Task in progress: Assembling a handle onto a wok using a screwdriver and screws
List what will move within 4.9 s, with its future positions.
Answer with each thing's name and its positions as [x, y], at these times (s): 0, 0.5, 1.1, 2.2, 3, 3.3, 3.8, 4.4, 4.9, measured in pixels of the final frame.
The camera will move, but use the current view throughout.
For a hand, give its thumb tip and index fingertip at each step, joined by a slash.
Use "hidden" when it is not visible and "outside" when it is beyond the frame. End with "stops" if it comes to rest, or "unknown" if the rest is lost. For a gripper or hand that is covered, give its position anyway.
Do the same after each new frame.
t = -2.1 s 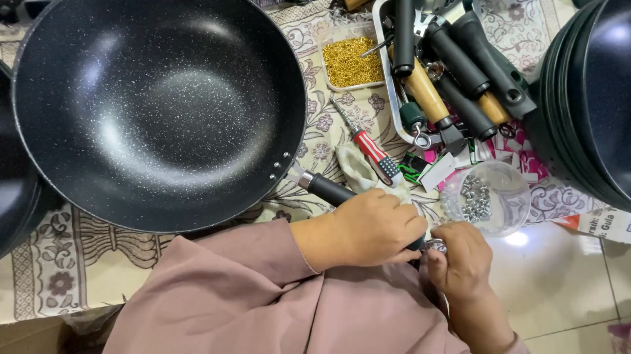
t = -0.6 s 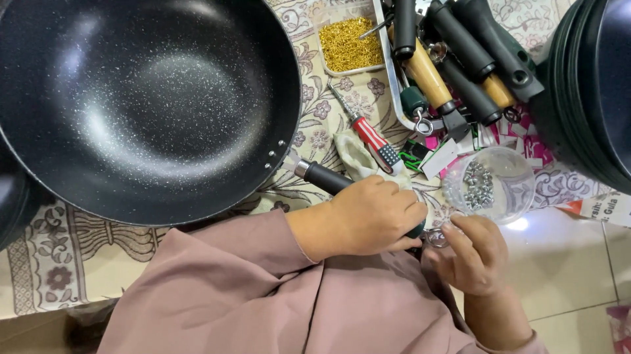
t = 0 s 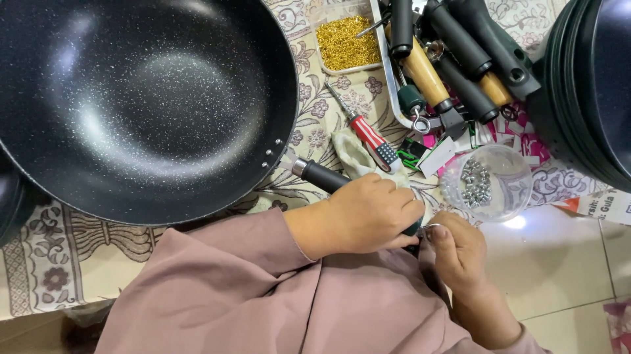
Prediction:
right hand: [441, 226]/[428, 241] [434, 240]/[437, 222] [429, 252]/[446, 235] [435, 247]/[446, 216] [424, 244]/[447, 224] [438, 227]/[430, 231] [433, 243]/[432, 225] [434, 235]/[436, 222] [429, 232]/[432, 218]

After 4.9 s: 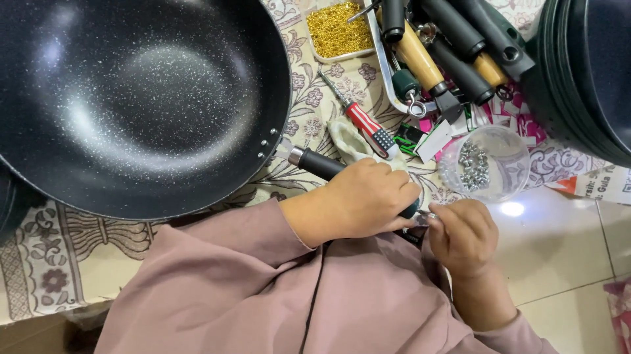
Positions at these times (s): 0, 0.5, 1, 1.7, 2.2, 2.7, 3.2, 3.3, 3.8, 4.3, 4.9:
black speckled wok: [138, 88] [141, 88] [138, 90] [130, 95] [138, 96] [126, 99] [139, 103] [140, 103] [147, 104] [143, 112] [143, 114]
black handle grip with metal collar: [329, 170] [330, 170] [330, 169] [329, 169] [327, 169] [327, 169] [349, 185] [338, 178] [345, 180] stops
green end cap with eye bolt: [412, 210] [412, 211] [413, 210] [413, 211] [412, 211] [408, 214] [396, 208] [397, 208] [405, 207] [405, 202] [403, 201]
left hand: [414, 221]/[406, 191] [411, 221]/[404, 192] [410, 220]/[407, 191] [410, 224]/[401, 196] [407, 220]/[405, 194] [400, 223]/[406, 195] [327, 180]/[319, 131] [302, 181]/[280, 120] [303, 191]/[289, 143] [311, 180]/[301, 152] [312, 178]/[301, 150]
right hand: [427, 218]/[430, 205] [428, 219]/[428, 208] [430, 212]/[428, 200] [435, 211]/[430, 212] [419, 227]/[425, 203] [412, 222]/[411, 204] [402, 227]/[402, 211] [399, 225]/[403, 212] [407, 223]/[416, 194] [409, 214]/[412, 189] [405, 207]/[411, 201]

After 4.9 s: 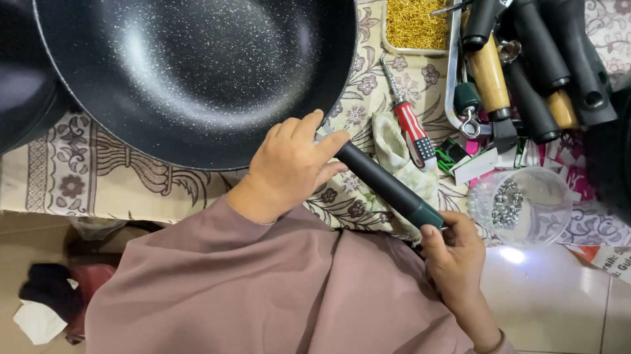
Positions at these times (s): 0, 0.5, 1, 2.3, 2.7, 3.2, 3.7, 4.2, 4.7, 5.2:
black speckled wok: [195, 51] [190, 47] [188, 46] [211, 40] stops
black handle grip with metal collar: [377, 178] [373, 174] [355, 159] stops
left hand: [342, 168]/[342, 136] [338, 169]/[340, 130] [410, 226]/[440, 200] [408, 231]/[415, 201] [405, 231]/[416, 201] [406, 231]/[415, 200] [405, 231]/[415, 200] [405, 230]/[414, 200] [405, 231]/[413, 201] [402, 226]/[411, 197]
right hand: [427, 225]/[434, 221] [437, 218]/[426, 241] [438, 216]/[420, 229] [428, 249]/[454, 228] [447, 233]/[425, 250] [437, 244]/[439, 228] [425, 252]/[457, 225] [448, 222]/[428, 256] [446, 236]/[437, 240] [426, 257]/[452, 224]

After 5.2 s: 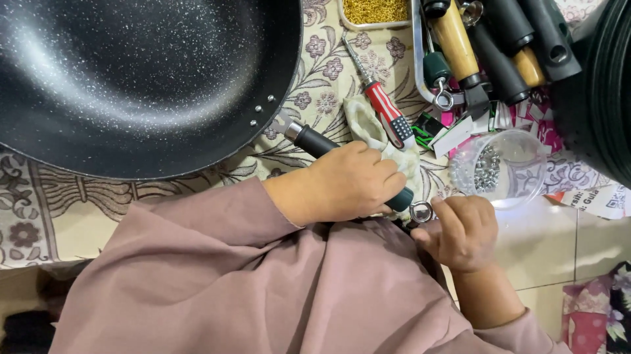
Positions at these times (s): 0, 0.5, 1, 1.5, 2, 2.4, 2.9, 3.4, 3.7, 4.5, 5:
black speckled wok: [130, 47] [127, 47] [118, 42] [114, 36] [122, 58] [126, 59] [124, 63] [126, 57] [111, 55] [113, 47] [111, 41]
black handle grip with metal collar: [323, 148] [322, 148] [321, 148] [336, 157] [360, 169] [360, 174] [357, 175] [361, 176] [333, 170] [333, 161] [333, 160]
green end cap with eye bolt: [401, 200] [401, 198] [397, 196] [388, 190] [413, 195] [410, 206] [412, 208] [413, 208] [421, 224] [419, 218] [421, 214]
left hand: [385, 210]/[389, 180] [385, 207]/[388, 178] [384, 207]/[391, 177] [314, 158]/[295, 92] [325, 173]/[316, 119] [324, 173]/[314, 122] [323, 176]/[311, 129] [339, 188]/[325, 130] [406, 213]/[411, 207] [415, 218]/[405, 197] [409, 217]/[404, 197]
right hand: [414, 236]/[434, 198] [431, 194]/[410, 216] [418, 209]/[416, 203] [417, 201]/[413, 203] [443, 199]/[430, 194] [404, 224]/[422, 193] [406, 220]/[424, 195] [423, 209]/[415, 200] [423, 212]/[412, 212] [422, 235]/[456, 214] [443, 217]/[432, 223]

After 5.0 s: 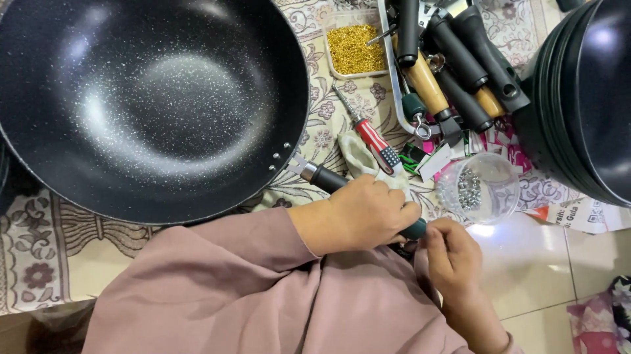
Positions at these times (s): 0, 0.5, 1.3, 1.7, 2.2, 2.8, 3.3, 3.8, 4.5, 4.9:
black handle grip with metal collar: [335, 184] [329, 184] [329, 180] [328, 180] [327, 179] [327, 181] [326, 177] [326, 174] stops
green end cap with eye bolt: [415, 229] [412, 228] [409, 221] [409, 221] [407, 222] [408, 223] [405, 214] [405, 212] [401, 213] [400, 214]
left hand: [405, 232]/[399, 212] [404, 231]/[396, 210] [397, 231]/[401, 200] [397, 232]/[399, 201] [396, 231]/[397, 201] [395, 233]/[390, 207] [392, 227]/[387, 199] [397, 220]/[395, 193] [382, 221]/[394, 192] [371, 214]/[389, 191]
right hand: [434, 229]/[426, 236] [429, 247]/[427, 233] [428, 228]/[424, 225] [414, 240]/[435, 222] [432, 220]/[420, 243] [430, 237]/[424, 225] [421, 246]/[439, 209] [430, 212]/[416, 231] [425, 224]/[417, 224] [394, 222]/[407, 194]

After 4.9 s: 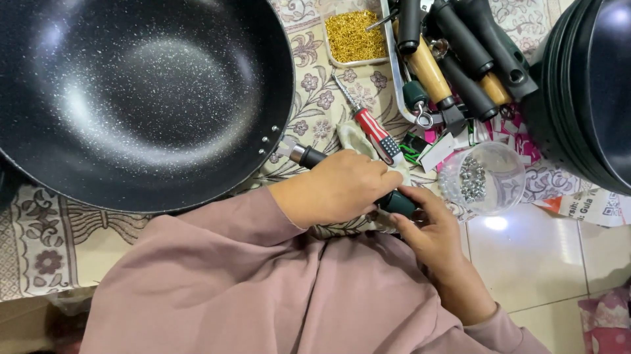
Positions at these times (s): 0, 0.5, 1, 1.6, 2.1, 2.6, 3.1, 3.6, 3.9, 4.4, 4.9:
black speckled wok: [141, 85] [137, 85] [129, 82] [129, 85] [132, 84] [130, 85] [134, 87] [130, 76] stops
black handle grip with metal collar: [317, 160] [332, 173] [338, 177] [338, 185] [347, 187] [354, 183] [356, 181] [333, 162] stops
green end cap with eye bolt: [398, 204] [476, 235] [529, 169] [467, 69] [455, 73] [444, 77] [433, 81] stops
green end cap with eye bolt: [383, 21] [383, 21] [383, 21] [383, 21] [383, 21] outside outside [417, 77] [391, 122] [431, 253] [484, 247]
black cylindrical handle grip: [409, 25] [409, 25] [409, 25] [409, 25] [409, 25] [413, 33] [418, 42] [400, 34] stops
left hand: [368, 204]/[386, 180] [370, 210]/[370, 182] [368, 208]/[369, 181] [367, 207]/[364, 179] [370, 206]/[366, 179] [372, 203]/[368, 179] [367, 201]/[368, 182] [399, 179]/[405, 140] [391, 210]/[400, 199] [394, 272]/[406, 266] [335, 210]/[338, 194]
right hand: [392, 213]/[406, 184] [477, 250]/[475, 222] [531, 181]/[543, 151] [462, 81]/[476, 49] [386, 50]/[388, 19] [405, 7]/[408, 17] [469, 11]/outside [436, 174]/[436, 169] [384, 224]/[380, 224] [426, 263]/[429, 224] [465, 245]/[478, 226]

